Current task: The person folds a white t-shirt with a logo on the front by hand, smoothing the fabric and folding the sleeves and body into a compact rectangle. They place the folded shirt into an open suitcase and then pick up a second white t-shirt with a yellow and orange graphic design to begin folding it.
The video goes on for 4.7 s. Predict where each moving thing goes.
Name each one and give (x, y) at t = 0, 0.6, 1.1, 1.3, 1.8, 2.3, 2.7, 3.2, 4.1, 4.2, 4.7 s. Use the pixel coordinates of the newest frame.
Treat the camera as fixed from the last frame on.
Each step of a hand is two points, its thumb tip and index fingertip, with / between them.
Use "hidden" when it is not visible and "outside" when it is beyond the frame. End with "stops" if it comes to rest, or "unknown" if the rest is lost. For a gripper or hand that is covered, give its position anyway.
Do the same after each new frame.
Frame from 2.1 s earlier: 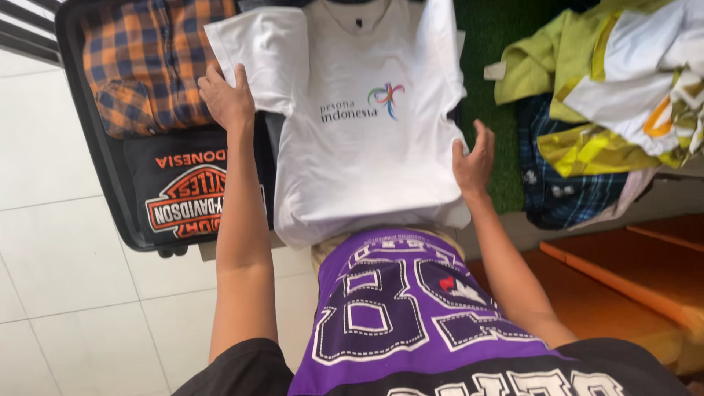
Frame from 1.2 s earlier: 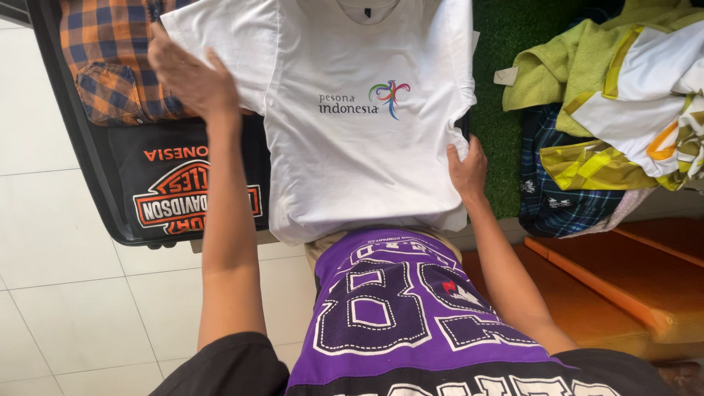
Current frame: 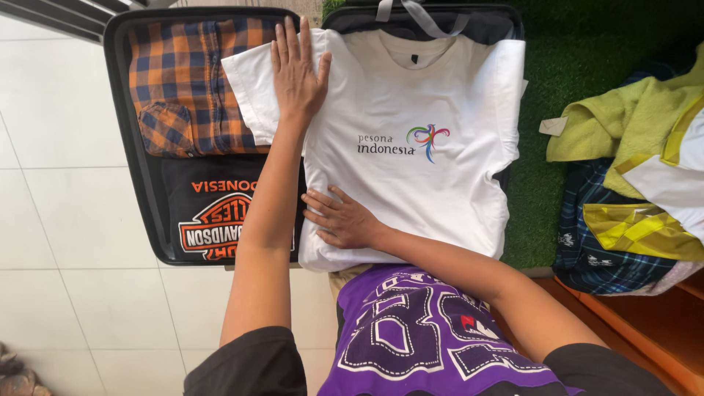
white t-shirt with Pesona Indonesia logo: (400, 150) (401, 148) (399, 158) (408, 166) (409, 172) (418, 157) (422, 144) (412, 131) (423, 126) stops
left hand: (328, 54)/(304, 20) (275, 81)/(242, 52) (271, 117)/(240, 95) (333, 176)/(309, 149) (353, 227)/(334, 201) (377, 225)/(370, 203) (383, 217)/(378, 200) (524, 209)/(500, 188) (551, 173)/(550, 169) (549, 174)/(550, 169) (509, 199)/(501, 176)
right hand: (320, 232)/(307, 213) (320, 228)/(307, 207) (322, 232)/(308, 210) (365, 244)/(354, 220) (491, 234)/(496, 222) (513, 216)/(505, 207) (526, 199)/(505, 197) (546, 128)/(512, 139) (620, 38)/(605, 32) (612, 49)/(598, 45) (498, 116)/(531, 85)

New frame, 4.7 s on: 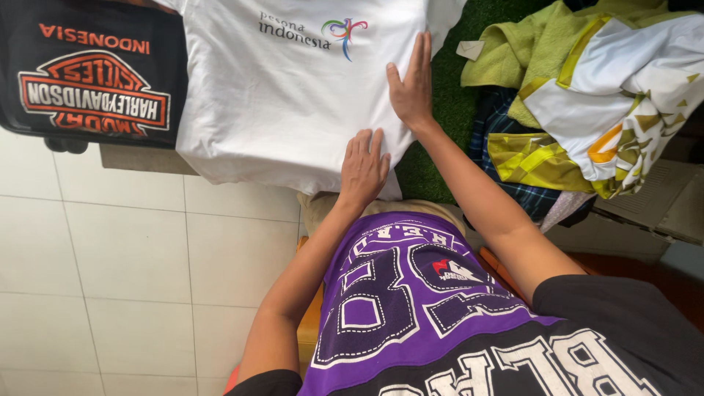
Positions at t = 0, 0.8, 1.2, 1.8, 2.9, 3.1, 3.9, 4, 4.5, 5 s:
white t-shirt with Pesona Indonesia logo: (303, 68) (316, 73) (313, 76) (333, 92) (339, 93) (336, 91) (334, 96) (331, 96) (326, 89) (330, 88)
left hand: (388, 155)/(381, 129) (369, 167)/(365, 144) (369, 165)/(372, 139) (360, 169)/(370, 139) (356, 164)/(371, 135) (331, 157)/(342, 128) (274, 144)/(272, 113) (299, 160)/(302, 138) (228, 133)/(238, 125) (281, 155)/(288, 147)
right hand: (391, 65)/(422, 31) (426, 128)/(409, 125) (413, 150)/(410, 145) (443, 150)/(441, 149) (441, 172)/(434, 170) (445, 171)/(447, 170) (386, 143)/(397, 120) (369, 151)/(374, 135) (429, 137)/(427, 132) (365, 151)/(360, 150)

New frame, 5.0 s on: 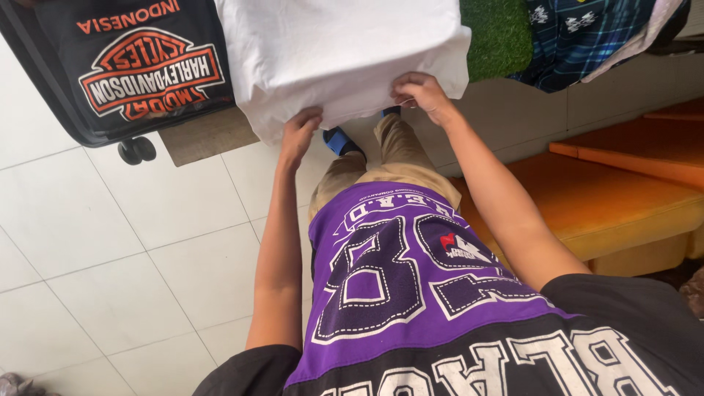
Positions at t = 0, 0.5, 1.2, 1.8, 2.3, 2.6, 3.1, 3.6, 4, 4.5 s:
white t-shirt with Pesona Indonesia logo: (343, 31) (341, 21) (336, 13) outside (354, 3) (333, 23) (342, 50) (325, 84) (336, 111) (349, 137)
left hand: (316, 121)/(321, 111) (285, 147)/(283, 139) (385, 109)/(383, 98) (415, 96)/(408, 89) (420, 74)/(406, 68) (387, 36)/(368, 28) (378, 131)/(382, 123) (319, 106)/(318, 97) (384, 169)/(391, 154) (402, 184)/(408, 169)
right hand: (400, 88)/(393, 88) (460, 82)/(455, 81) (461, 59)/(447, 65) outside outside (373, 70)/(374, 67) (403, 31)/(377, 38) (335, 164)/(324, 147) (347, 48)/(340, 50) (317, 119)/(319, 97)

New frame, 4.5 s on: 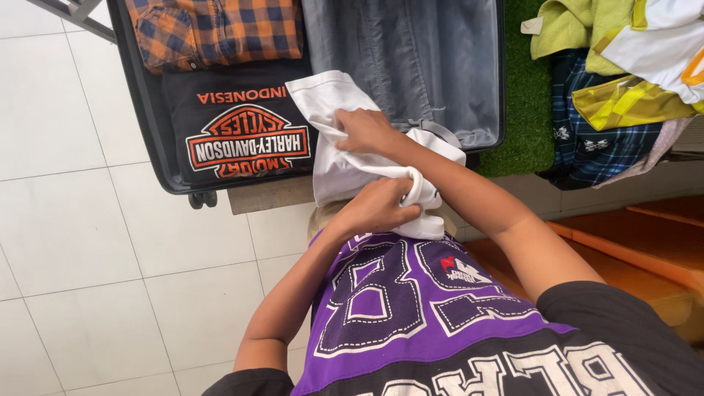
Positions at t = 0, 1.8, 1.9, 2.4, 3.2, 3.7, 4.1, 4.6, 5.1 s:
white t-shirt with Pesona Indonesia logo: (368, 165) (389, 69) (394, 68) (400, 61) (410, 38) (415, 58) (417, 63) (420, 68) (414, 74)
left hand: (416, 210)/(421, 198) outside outside outside (289, 24)/(272, 18) (376, 146)/(344, 125) (371, 144)/(348, 136) (360, 138)/(352, 131) (352, 143)/(348, 140)
right hand: (339, 148)/(342, 129) outside outside outside (496, 13)/(489, 11) (506, 134)/(496, 136) (511, 129)/(501, 129) stops

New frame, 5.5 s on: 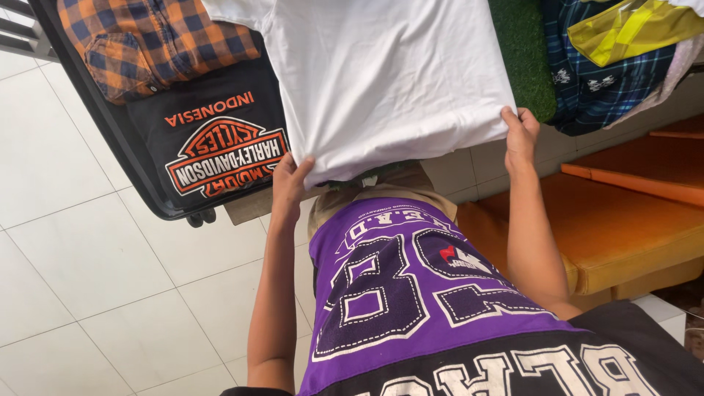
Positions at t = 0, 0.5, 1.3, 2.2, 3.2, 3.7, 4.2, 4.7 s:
white t-shirt with Pesona Indonesia logo: (385, 64) (386, 71) (368, 48) (360, 10) (362, 15) (380, 51) (384, 59) (380, 65)
left hand: (312, 159)/(312, 155) (294, 159)/(288, 155) (184, 5)/(179, 19) outside (272, 38)/(238, 1) (312, 133)/(284, 114) (297, 136)/(264, 117) (214, 56)/(198, 62)
right hand: (506, 109)/(505, 114) (500, 118)/(512, 108) (477, 96)/(490, 82) outside (422, 8)/outside (504, 113)/(492, 114) (499, 130)/(513, 117) (455, 137)/(464, 122)

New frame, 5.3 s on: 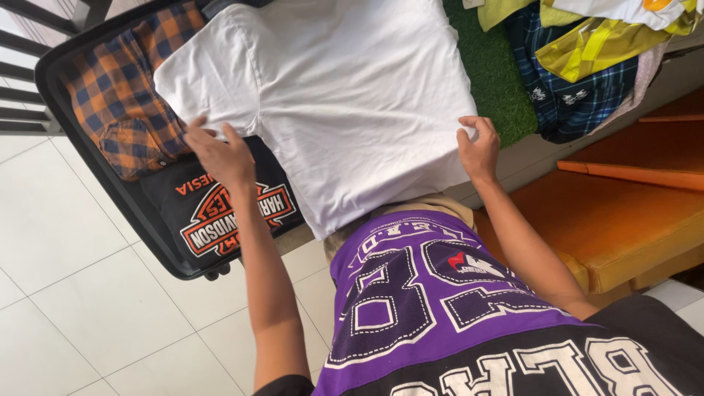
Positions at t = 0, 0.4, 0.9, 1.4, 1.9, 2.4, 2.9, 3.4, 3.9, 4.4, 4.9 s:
white t-shirt with Pesona Indonesia logo: (354, 97) (354, 94) (346, 92) (379, 58) (368, 52) (351, 70) (350, 69) (351, 68) (347, 72) (346, 75) (339, 70)
left hand: (227, 126)/(207, 121) (344, 103)/(342, 91) outside outside outside (374, 5)/outside outside outside (378, 17)/outside (334, 63)/(310, 36) (294, 127)/(269, 106)
right hand: (460, 131)/(461, 122) (475, 91)/(468, 89) (474, 11)/(450, 35) outside outside (428, 2)/outside (431, 1)/outside outside (431, 3)/outside (399, 34)/outside (386, 94)/(387, 59)

